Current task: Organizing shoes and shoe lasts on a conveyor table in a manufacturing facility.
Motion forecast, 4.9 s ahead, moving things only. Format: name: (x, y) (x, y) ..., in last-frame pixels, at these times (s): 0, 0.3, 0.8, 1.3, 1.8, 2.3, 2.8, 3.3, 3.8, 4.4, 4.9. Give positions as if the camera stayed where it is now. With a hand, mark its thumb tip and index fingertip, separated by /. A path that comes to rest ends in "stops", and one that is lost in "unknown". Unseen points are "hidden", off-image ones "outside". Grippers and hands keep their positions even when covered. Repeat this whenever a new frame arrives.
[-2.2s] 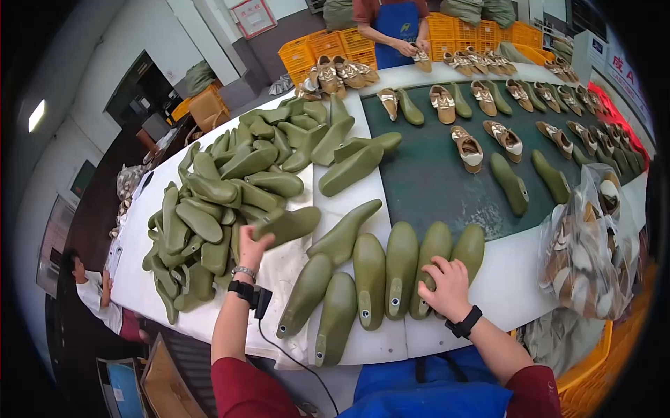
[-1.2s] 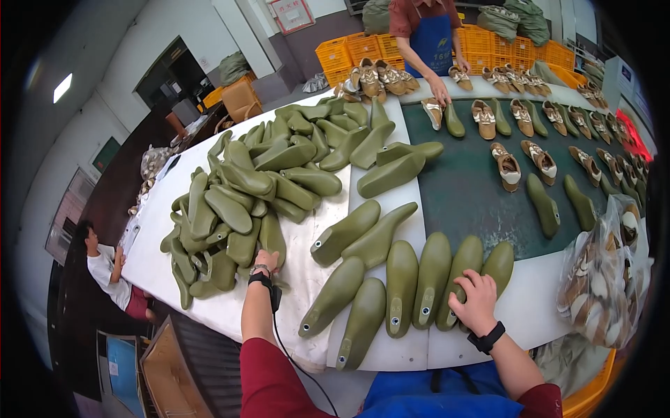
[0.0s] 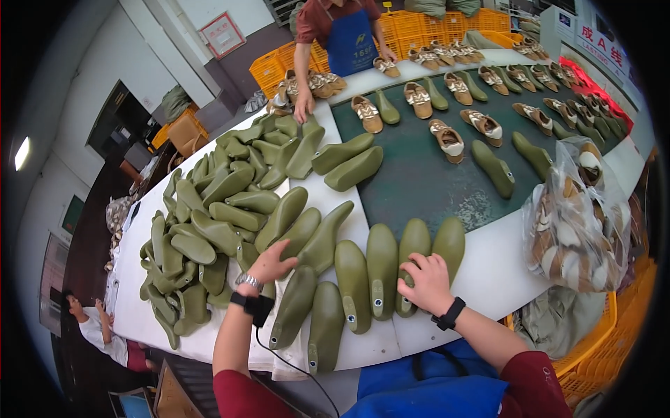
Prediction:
green plastic shoe last: (354, 168) (354, 168) (382, 167) (377, 163) (369, 157) (311, 170) (319, 155) stops
green plastic shoe last: (447, 254) (447, 254) (447, 254) (447, 254) (447, 254) (447, 254) (446, 260) (447, 189) (447, 177) (455, 182) (455, 182)
tan and white sneaker: (589, 165) (589, 165) (589, 165) (589, 165) (589, 165) (589, 165) (589, 165) (589, 165) (589, 165) (579, 169) (568, 160)
left hand: (296, 262)/(288, 240) (346, 286)/(350, 256) (380, 212)/(384, 186) (380, 215)/(378, 177) (359, 177)/(357, 162) (299, 199)/(301, 193) (354, 283)/(365, 251) (344, 367)/(340, 341) (370, 358)/(375, 332) (415, 354)/(429, 328) (408, 354)/(419, 327)
right hand: (404, 280)/(406, 269) (407, 282)/(409, 270) (401, 288)/(403, 275) (399, 296)/(402, 281) (399, 294)/(401, 279) (399, 292)/(401, 277) (454, 298)/(452, 271) (463, 201)/(459, 184) (459, 200)/(460, 182) (596, 180)/(592, 174) (580, 154)/(576, 144)

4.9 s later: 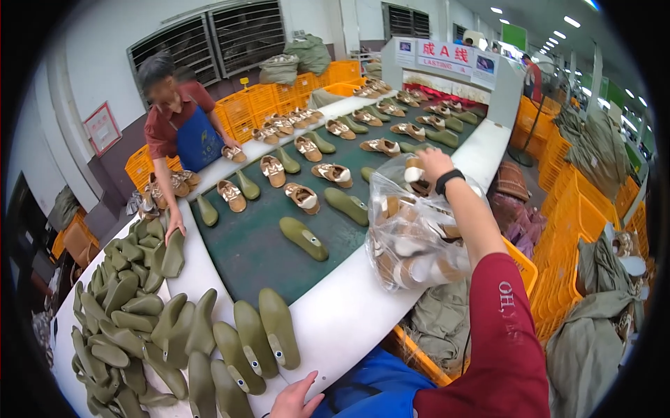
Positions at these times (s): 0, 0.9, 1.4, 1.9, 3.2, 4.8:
tan and white sneaker: (417, 176) (323, 206) (266, 344) (270, 340) (273, 351) (281, 221)
left hand: (317, 398)/(313, 372) (315, 372)/(294, 344) (255, 356)/(259, 341) (264, 365)/(255, 349) (267, 365)/(256, 355) (254, 390)/(244, 381)
right hand: (426, 166)/(420, 158) (397, 198)/(386, 181) (296, 352)/(273, 330) (296, 346)/(282, 326) (295, 355)/(274, 354) (301, 237)/(290, 229)

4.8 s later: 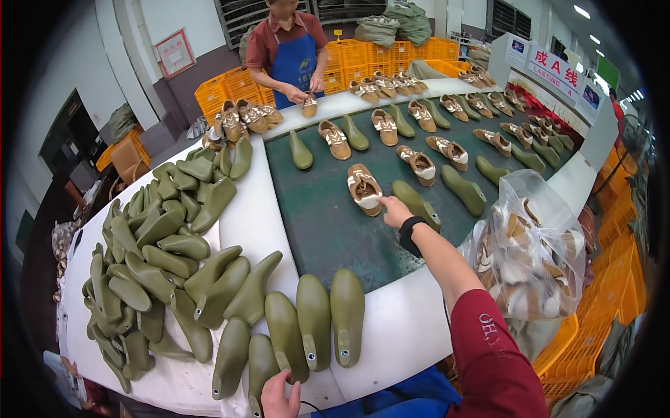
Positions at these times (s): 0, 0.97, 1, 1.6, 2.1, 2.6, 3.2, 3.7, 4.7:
green plastic shoe last: (348, 317) (341, 252) (343, 252) (360, 239) stops
green plastic shoe last: (314, 321) (314, 321) (314, 321) (314, 321) (310, 323) (318, 316) (338, 298) (351, 324) (351, 324)
green plastic shoe last: (263, 372) (263, 372) (263, 372) (263, 372) (263, 372) (275, 356) (295, 350) (304, 357) (300, 357)
tan and white sneaker: (364, 189) (379, 186) stops
left hand: (296, 384)/(287, 372) (312, 344)/(294, 334) (314, 345)/(296, 335) (322, 342)/(305, 335) (294, 371)/(273, 356) (285, 363)/(267, 349) (317, 357)/(299, 340) (332, 350)/(320, 334) (323, 349)/(312, 334)
right hand: (386, 215)/(375, 202) (344, 262)/(337, 246) (344, 260)/(339, 243) (339, 290)/(333, 273) (313, 342)/(311, 328) (320, 334)/(310, 316) (339, 326)/(327, 308) (449, 301)/(446, 279) (560, 227)/(569, 210)

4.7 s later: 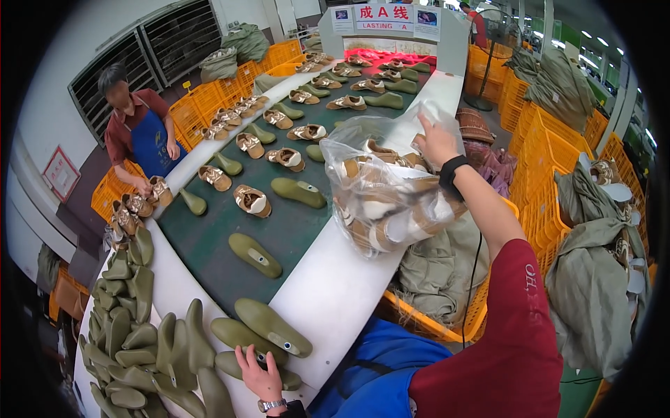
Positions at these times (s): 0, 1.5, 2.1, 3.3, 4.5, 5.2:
green plastic shoe last: (253, 371) (221, 378) (221, 378) (221, 378) (249, 373) (250, 372)
tan and white sneaker: hidden (213, 374) (220, 375) (211, 371) (210, 240) (207, 241)
left hand: (268, 357)/(251, 348) (258, 363)/(229, 350) (251, 361)/(243, 357) (260, 373)/(257, 366) (280, 378)/(266, 370) (264, 382)/(256, 378)
right hand: (415, 145)/(418, 125) (279, 369)/(256, 352) (277, 348)/(255, 348) (278, 334)/(265, 321) (242, 254)/(231, 244) (262, 364)/(249, 351)

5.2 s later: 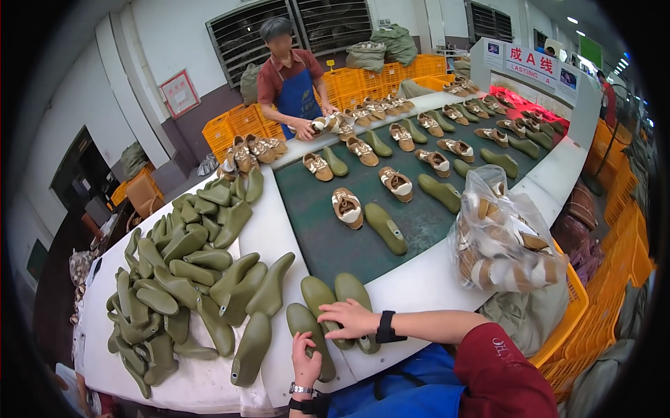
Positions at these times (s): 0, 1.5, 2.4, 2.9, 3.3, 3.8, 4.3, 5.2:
green plastic shoe last: (356, 307) (363, 320) (372, 329) (393, 298) (348, 250) (346, 247) (373, 243) (373, 243)
green plastic shoe last: (326, 309) (332, 319) (341, 328) stops
left hand: (316, 353)/(312, 347) (325, 347)/(320, 334) (341, 346)/(336, 335) (342, 347)/(338, 337) (341, 351)/(337, 341) (340, 350)/(336, 340) (333, 351)/(330, 341) (325, 350)/(323, 338)
right hand: (328, 337)/(322, 320) (332, 352)/(326, 338) (358, 354)/(349, 335) (412, 313)/(405, 288) (361, 264)/(355, 242) (351, 263)/(346, 242) (379, 272)/(371, 258) (552, 275)/(548, 254)

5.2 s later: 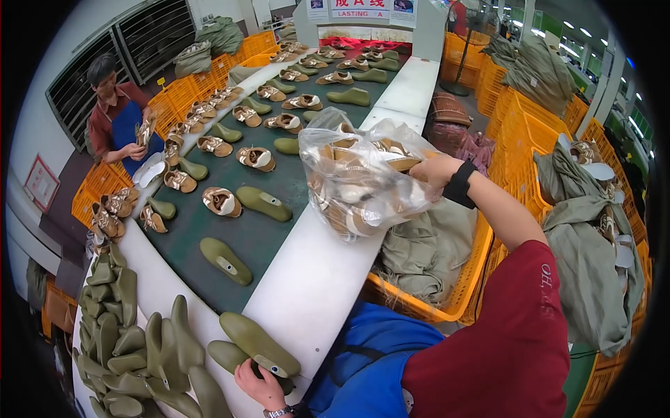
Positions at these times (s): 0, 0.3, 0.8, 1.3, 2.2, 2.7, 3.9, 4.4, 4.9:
green plastic shoe last: (245, 365) (244, 366) (244, 364) (222, 362) (222, 362) (222, 362) (222, 362) (244, 364) (247, 364)
tan and white sneaker: (398, 159) (393, 158) (407, 153) (243, 276) (243, 318) (255, 312) (247, 326) (226, 255) (201, 236)
left hand: (259, 370)/(249, 362) (258, 370)/(248, 362) (260, 369)/(250, 361) (266, 353)/(231, 340) (249, 346)/(241, 339) (232, 348)/(208, 336) (251, 346)/(226, 332) (272, 370)/(254, 362) (272, 372)/(263, 366)
right hand: (431, 192)/(417, 174) (412, 182)/(408, 158) (420, 159)/(422, 142) (309, 292)/(291, 258) (268, 338)/(249, 336) (277, 362)/(267, 356) (304, 354)/(290, 339) (232, 254)/(230, 247) (221, 249)/(213, 242)

